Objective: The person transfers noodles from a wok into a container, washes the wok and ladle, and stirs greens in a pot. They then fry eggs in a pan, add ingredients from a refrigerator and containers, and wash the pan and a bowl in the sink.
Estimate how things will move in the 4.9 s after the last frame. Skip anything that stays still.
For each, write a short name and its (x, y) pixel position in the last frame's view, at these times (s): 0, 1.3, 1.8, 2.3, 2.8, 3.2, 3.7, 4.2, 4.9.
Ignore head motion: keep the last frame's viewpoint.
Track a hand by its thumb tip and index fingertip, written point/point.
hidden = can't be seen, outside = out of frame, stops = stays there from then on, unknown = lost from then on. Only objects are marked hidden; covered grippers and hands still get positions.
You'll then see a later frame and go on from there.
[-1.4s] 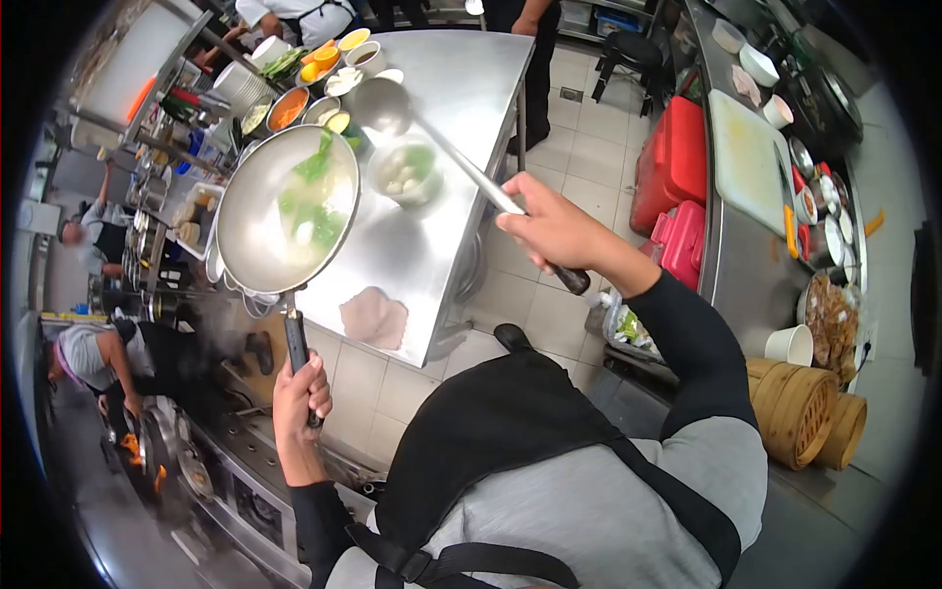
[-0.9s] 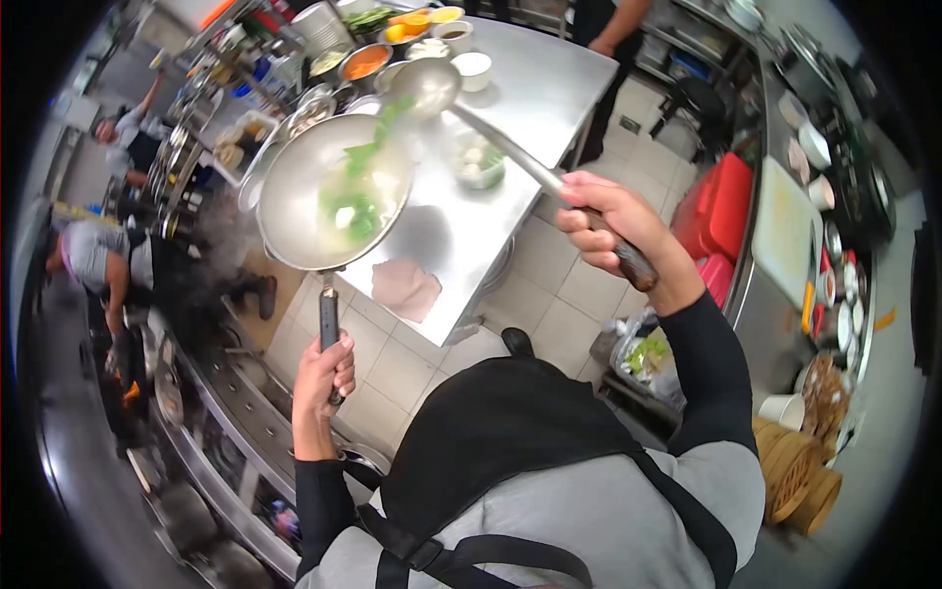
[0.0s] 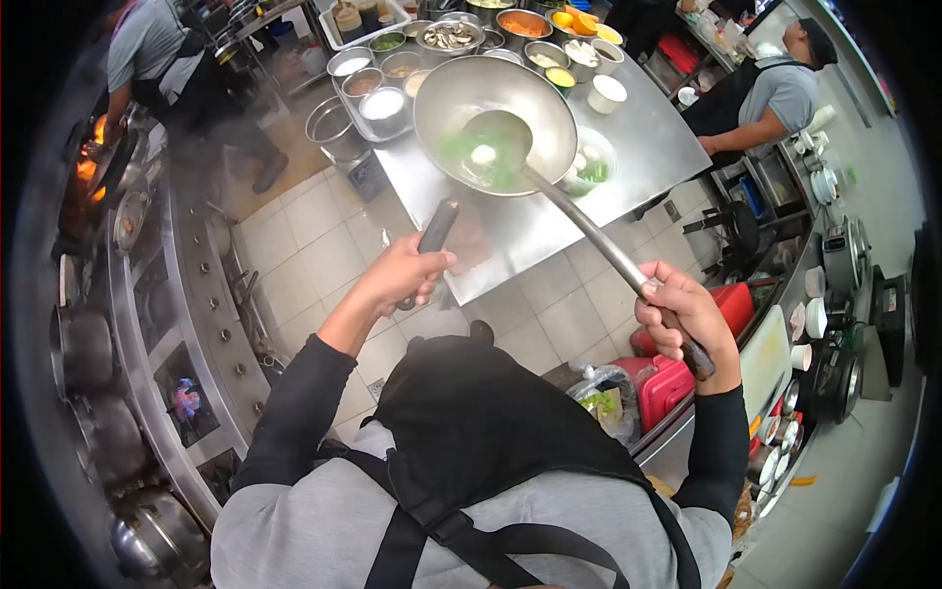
silver frying pan with black handle: (495, 127) (535, 106) (556, 101) (543, 104) (514, 108) (495, 126) (485, 134) (287, 217) (196, 509)
long metal ladle with wooden grip: (571, 211) (671, 211) (656, 171) (619, 202) (660, 181) (668, 211) (665, 210) (447, 148) (256, 253)
left hand: (452, 258)/(441, 259) (479, 225)/(469, 221) (496, 218)/(488, 213) (495, 219)/(485, 215) (463, 233)/(454, 230) (439, 260)/(429, 257) (435, 273)/(426, 270) (350, 367)/(344, 366) (267, 510)/(268, 513)
right hand: (649, 284)/(637, 276) (696, 281)/(692, 271) (681, 275)/(684, 249) (681, 260)/(667, 255) (727, 260)/(709, 249) (706, 270)/(701, 264) (686, 302)/(694, 274) (507, 280)/(521, 285) (294, 281)/(301, 282)

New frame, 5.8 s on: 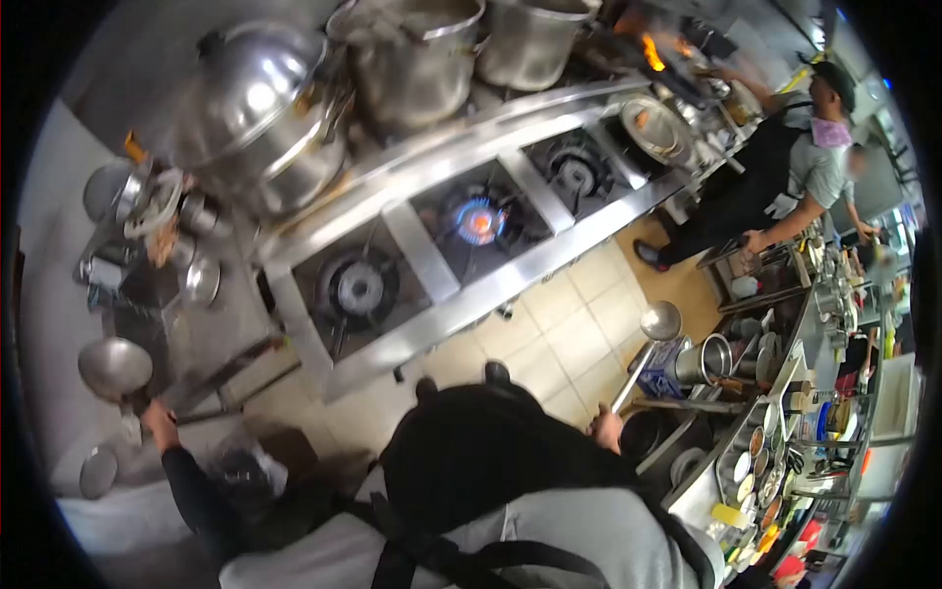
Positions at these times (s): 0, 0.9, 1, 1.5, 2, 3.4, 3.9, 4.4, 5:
silver frying pan with black handle: (115, 370) (478, 206) (480, 200) (477, 199) (488, 193) (481, 202) stops
long metal ladle with wooden grip: (637, 368) (579, 11) (580, 10) outside (591, 86) (570, 5) outside (608, 132) (572, 189)
left hand: (155, 396)/(159, 408) (503, 308)/(497, 310) (508, 293)/(502, 299) (489, 300)/(493, 308) (489, 282)/(487, 296) (437, 480)/(420, 485) (417, 463)/(398, 466) (414, 425)/(398, 422) (432, 438)/(424, 440)
right hand: (600, 404)/(599, 413) (587, 22)/(590, 25) (588, 5)/(592, 6) outside (642, 90)/(649, 97) outside outside (654, 139)/(660, 146) (616, 246)/(609, 242)

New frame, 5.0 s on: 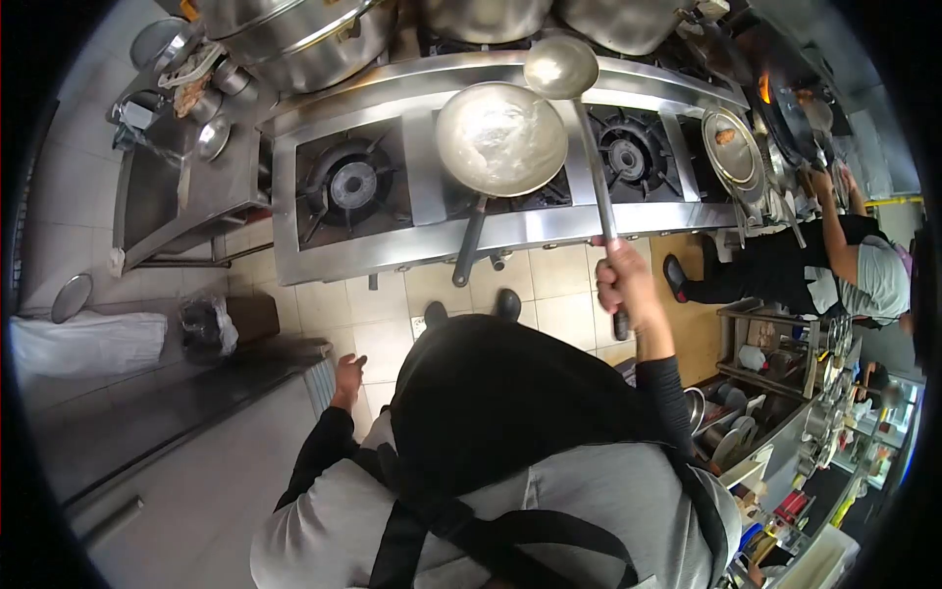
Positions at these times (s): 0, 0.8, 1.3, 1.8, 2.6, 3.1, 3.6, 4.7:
long metal ladle with wooden grip: (592, 159) outside outside (623, 128) outside outside stops
round mesh strainer with handle: (732, 149) (732, 149) (732, 149) (732, 149) (732, 149) (732, 149) (741, 150) outside
browned fried sausage roll: (724, 137) (724, 137) (724, 137) (724, 137) (724, 137) (724, 137) (724, 137) outside
left hand: (364, 356)/(358, 355) (386, 391)/(375, 388) (368, 380)/(366, 378) (347, 345)/(360, 348) (372, 379)/(370, 384) (394, 407)/(392, 409) (306, 315)/(302, 315) (580, 408)/(613, 396)
right hand: (611, 245)/(608, 237) outside outside (672, 161)/(677, 174) (593, 11)/outside outside (745, 213)/(738, 221) outside

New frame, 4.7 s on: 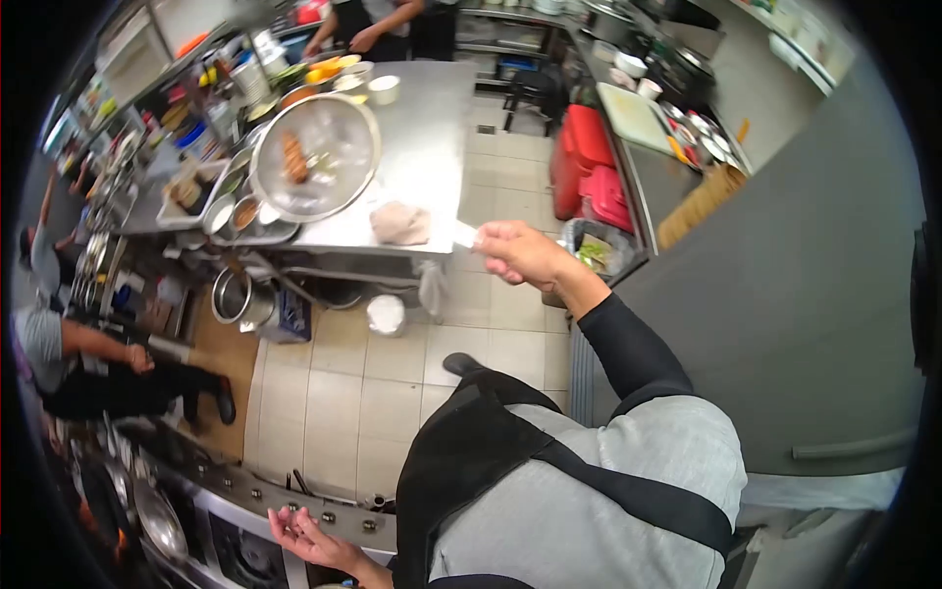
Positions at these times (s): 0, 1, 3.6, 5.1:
round mesh strainer with handle: (315, 158) (631, 75) (168, 542) (168, 542)
browned fried sausage roll: (294, 159) (647, 100) hidden hidden
left hand: (294, 521)/(268, 514) (467, 315)/(440, 309) (458, 458)/(467, 456) (547, 436)/(550, 428)
right hand: (473, 246)/(473, 256) (631, 133)/(624, 130) (320, 467)/(324, 466) outside

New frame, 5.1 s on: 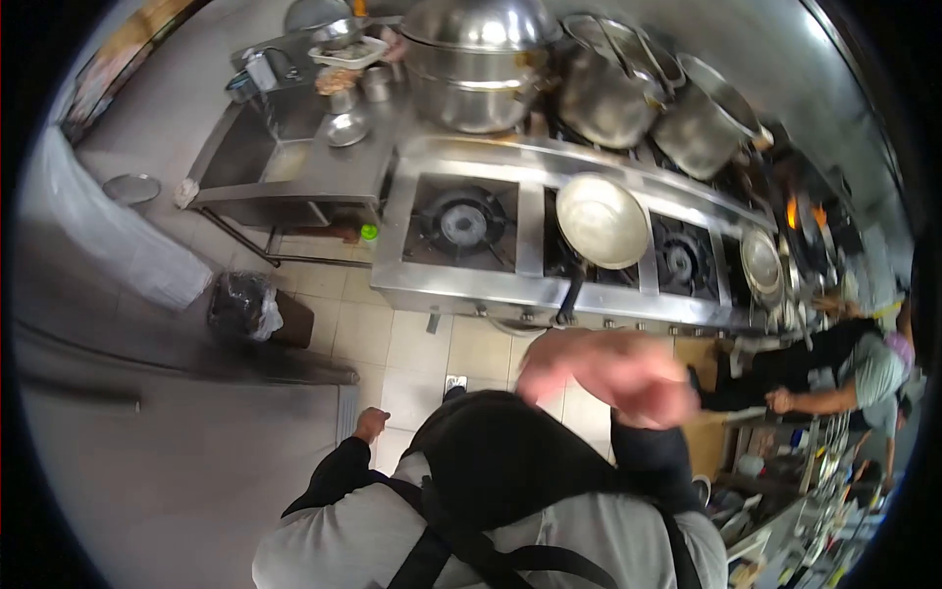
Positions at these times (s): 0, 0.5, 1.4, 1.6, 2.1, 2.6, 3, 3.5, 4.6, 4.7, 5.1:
left hand: (390, 415)/(386, 420) (396, 416)/(390, 414) (291, 336)/(290, 320) unknown
right hand: (641, 384)/(578, 379) outside unknown

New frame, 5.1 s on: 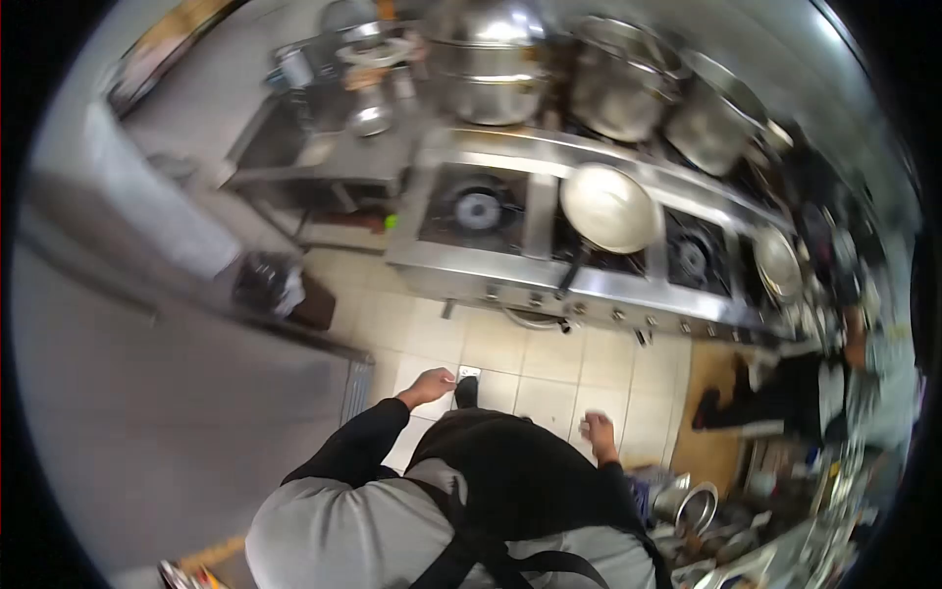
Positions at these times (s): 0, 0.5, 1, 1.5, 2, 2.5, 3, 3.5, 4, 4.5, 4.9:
green can of creamed corn: hidden hidden hidden outside outside outside outside (507, 343) (618, 209) (609, 195) (611, 188)
left hand: (451, 384)/(450, 375) (281, 337)/(253, 327) (445, 380)/(441, 367) (399, 580)/outside outside outside outside (493, 440)/(426, 384) (440, 457)/(406, 451) (399, 485)/(385, 482) (176, 377)/(149, 377)
right hand: (586, 416)/(583, 417) (576, 431)/(581, 431) (530, 352)/(533, 354) (435, 364)/(439, 362) (429, 415)/(433, 413) (428, 421)/(433, 419) (405, 564)/(369, 557) (505, 377)/(497, 311) (631, 226)/(623, 199) (619, 210)/(620, 183) (613, 190)/(626, 171)

